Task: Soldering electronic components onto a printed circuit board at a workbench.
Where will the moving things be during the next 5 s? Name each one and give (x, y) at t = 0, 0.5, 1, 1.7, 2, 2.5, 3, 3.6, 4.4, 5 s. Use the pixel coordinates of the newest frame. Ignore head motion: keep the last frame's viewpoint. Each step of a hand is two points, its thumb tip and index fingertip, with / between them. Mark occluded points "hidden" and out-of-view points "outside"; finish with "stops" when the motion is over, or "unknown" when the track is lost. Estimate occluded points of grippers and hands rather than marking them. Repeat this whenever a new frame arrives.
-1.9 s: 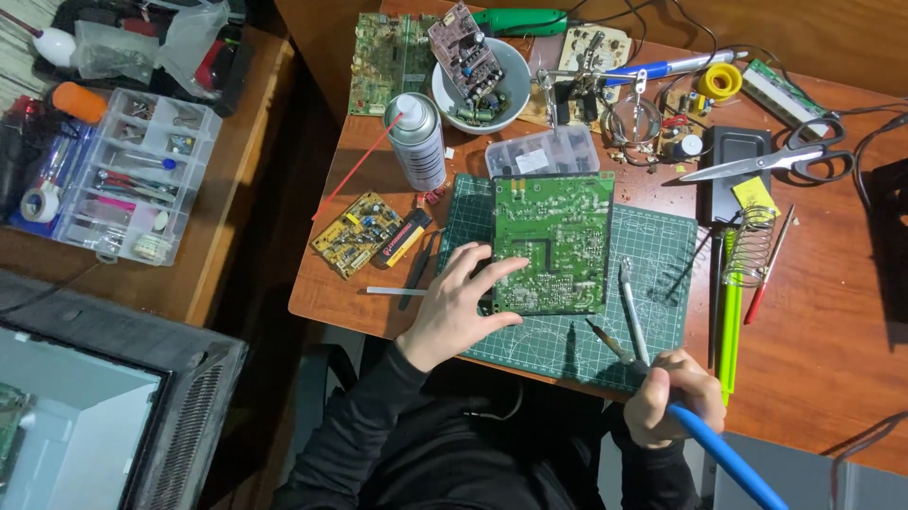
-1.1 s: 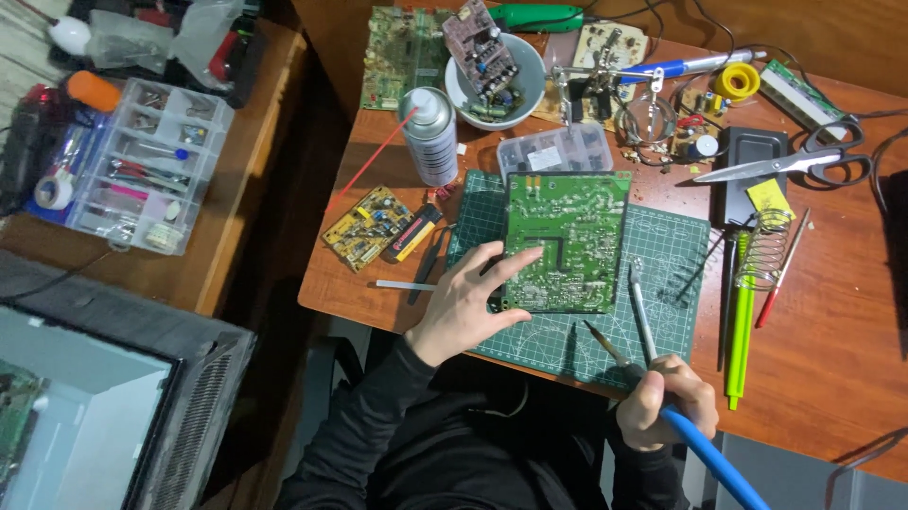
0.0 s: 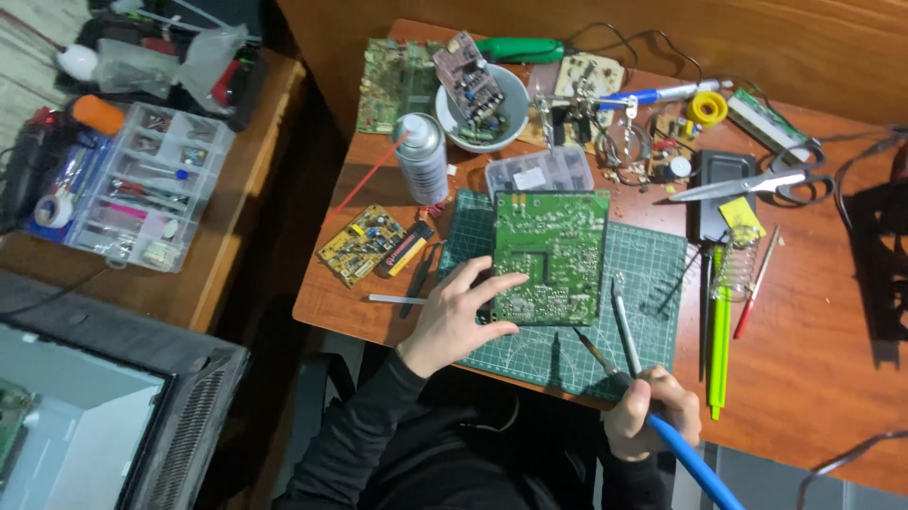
blue-handled soldering iron: (657, 424) (651, 423) (674, 426) (671, 426) (668, 422) (659, 407) (651, 402) (651, 401) (645, 404) (646, 409)
right hand: (646, 384)/(645, 397) (637, 380)/(635, 392) (666, 384)/(663, 398) (654, 380)/(653, 397) (646, 374)/(647, 389) (645, 366)/(645, 376) (636, 359)/(639, 371) (634, 356)/(638, 370) (627, 358)/(632, 372) (627, 364)/(633, 377)

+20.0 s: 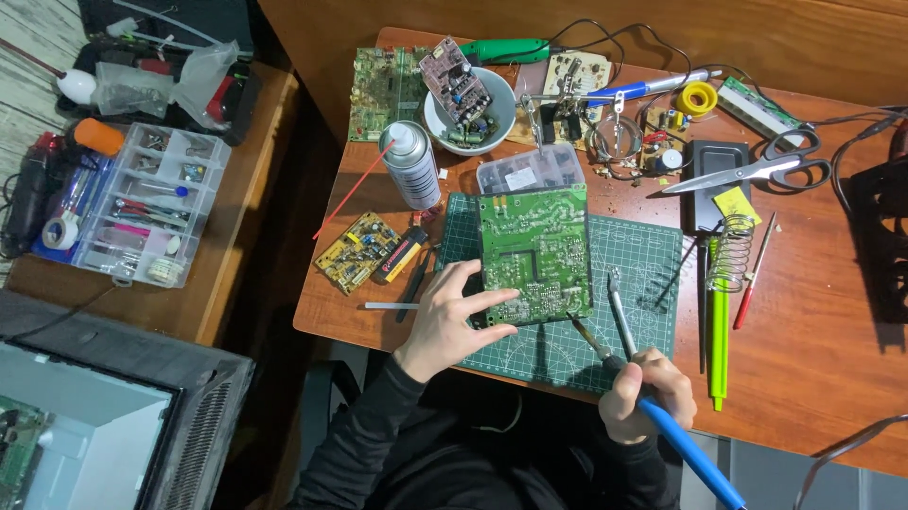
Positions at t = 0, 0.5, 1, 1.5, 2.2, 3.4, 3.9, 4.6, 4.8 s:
blue-handled soldering iron: (655, 412) (648, 416) (664, 423) (670, 426) (667, 425) (642, 400) stops
right hand: (636, 367)/(638, 379) (626, 369)/(627, 381) (647, 378)/(646, 393) (656, 382)/(653, 394) (644, 378)/(645, 392) (621, 359)/(627, 367) (614, 359)/(619, 367) stops

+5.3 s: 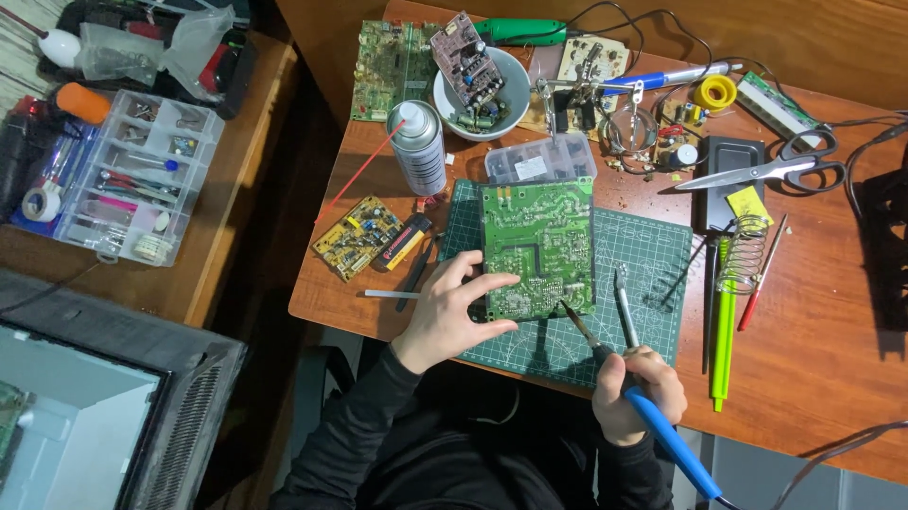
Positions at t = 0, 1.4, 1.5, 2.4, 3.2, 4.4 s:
right hand: (615, 359)/(624, 366) (619, 359)/(623, 369) (617, 359)/(623, 365) (619, 356)/(625, 364) (634, 363)/(637, 373) (617, 357)/(625, 363)

